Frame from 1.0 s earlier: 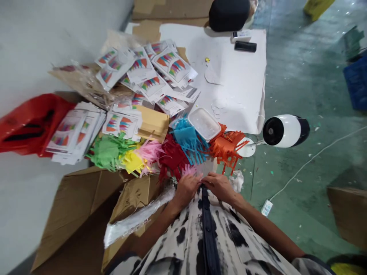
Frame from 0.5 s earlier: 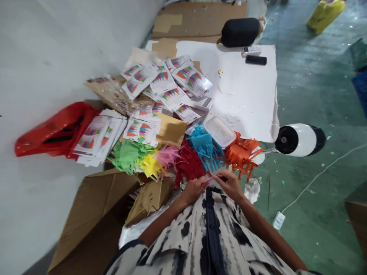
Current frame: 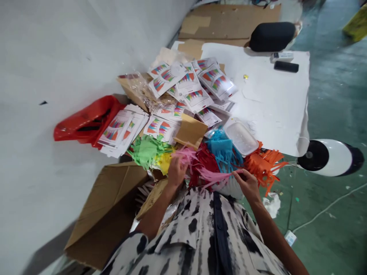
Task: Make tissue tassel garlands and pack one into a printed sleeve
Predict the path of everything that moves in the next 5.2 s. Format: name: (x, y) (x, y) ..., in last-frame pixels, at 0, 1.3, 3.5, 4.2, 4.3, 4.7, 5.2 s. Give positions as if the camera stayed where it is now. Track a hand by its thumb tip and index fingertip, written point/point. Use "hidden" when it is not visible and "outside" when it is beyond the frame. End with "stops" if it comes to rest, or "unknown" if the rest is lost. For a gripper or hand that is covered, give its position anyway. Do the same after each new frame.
left hand: (190, 163)/(189, 158) (176, 155)/(176, 155) (241, 175)/(244, 175) (253, 183)/(253, 184) (252, 182)/(252, 183) (252, 161)/(254, 161) (256, 162)/(258, 161)

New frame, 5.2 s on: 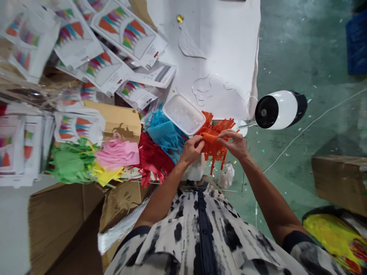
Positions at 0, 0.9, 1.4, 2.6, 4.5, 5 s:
orange fringed tissue sheet: (211, 141) (235, 137) (231, 160) (218, 187) hidden hidden
left hand: (203, 142)/(206, 140) (212, 143)/(213, 138) (224, 167)/(219, 169) (188, 184)/(193, 183) unknown
right hand: (218, 138)/(218, 138) (245, 157)/(243, 156) (244, 167)/(240, 148) (228, 199)/(225, 201) unknown

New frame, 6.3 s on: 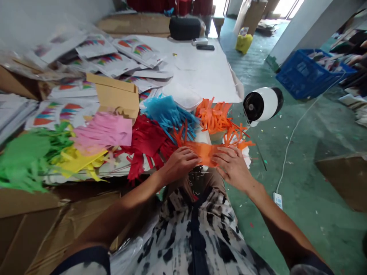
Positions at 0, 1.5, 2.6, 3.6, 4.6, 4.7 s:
orange fringed tissue sheet: (205, 153) (206, 155) (208, 155) (201, 155) (204, 162) (203, 161)
left hand: (198, 163)/(201, 161) (199, 156)/(199, 155) (205, 170)/(211, 160) unknown
right hand: (216, 166)/(210, 159) (214, 153)/(218, 158) (214, 150)/(218, 152) (217, 169)/(208, 163) (215, 171)/(209, 167) (213, 171)/(209, 167)

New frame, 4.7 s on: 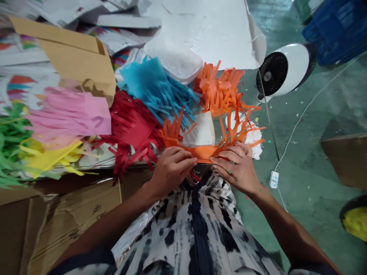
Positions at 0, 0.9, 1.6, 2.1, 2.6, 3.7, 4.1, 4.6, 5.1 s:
left hand: (195, 163)/(197, 161) (193, 151)/(199, 147) (190, 160)/(198, 158) (200, 154)/(198, 154) (191, 148)/(187, 149) (199, 151)/(199, 150) (196, 148)/(191, 149) (195, 151)/(200, 149) (193, 169)/(201, 164)
right hand: (215, 163)/(211, 159) (213, 144)/(220, 149) (222, 159)/(214, 155) (213, 151)/(210, 151) (212, 146)/(217, 148) (213, 151)/(210, 149) (211, 147)/(214, 148) (216, 149)/(211, 148) (205, 164)/(199, 163)

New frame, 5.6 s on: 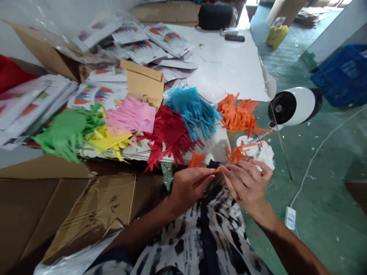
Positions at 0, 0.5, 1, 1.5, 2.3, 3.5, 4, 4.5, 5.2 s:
orange fringed tissue sheet: (217, 170) (200, 189) (203, 192) (201, 189) (216, 179) (207, 162) (197, 159) (189, 167) (204, 177)
left hand: (211, 176)/(215, 171) (208, 179)/(207, 182) (209, 178)/(205, 180) (213, 176)/(208, 178) (204, 191)/(203, 191) (215, 149)/(214, 154) (207, 147)/(210, 151) (194, 159)/(196, 160) (209, 169)/(209, 168)
right hand: (226, 171)/(221, 168) (217, 174)/(211, 173) (209, 171)/(208, 173) (210, 169)/(210, 172) (239, 149)/(236, 153) (219, 98)/(215, 99) (212, 91)/(211, 92) (199, 154)/(199, 152) (209, 168)/(208, 165)

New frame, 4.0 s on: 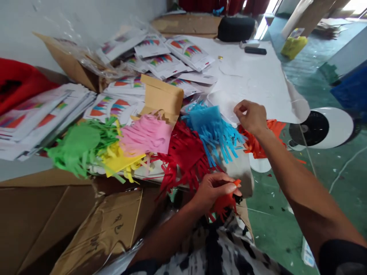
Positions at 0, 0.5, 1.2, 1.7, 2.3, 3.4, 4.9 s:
orange fringed tissue sheet: (225, 201) (220, 220) (241, 240) (237, 239) (248, 223) (301, 155) (301, 155)
left hand: (237, 186)/(237, 188) (224, 206)/(224, 203) (246, 226)/(242, 219) (247, 229)/(247, 225) (246, 217)/(243, 223) (259, 155)/(267, 150) (266, 148)/(276, 145)
right hand: (238, 112)/(235, 112) (231, 200)/(229, 195) (245, 223)/(242, 217) (250, 224)/(248, 226) (265, 209)/(255, 209) outside (270, 128)/(266, 129)

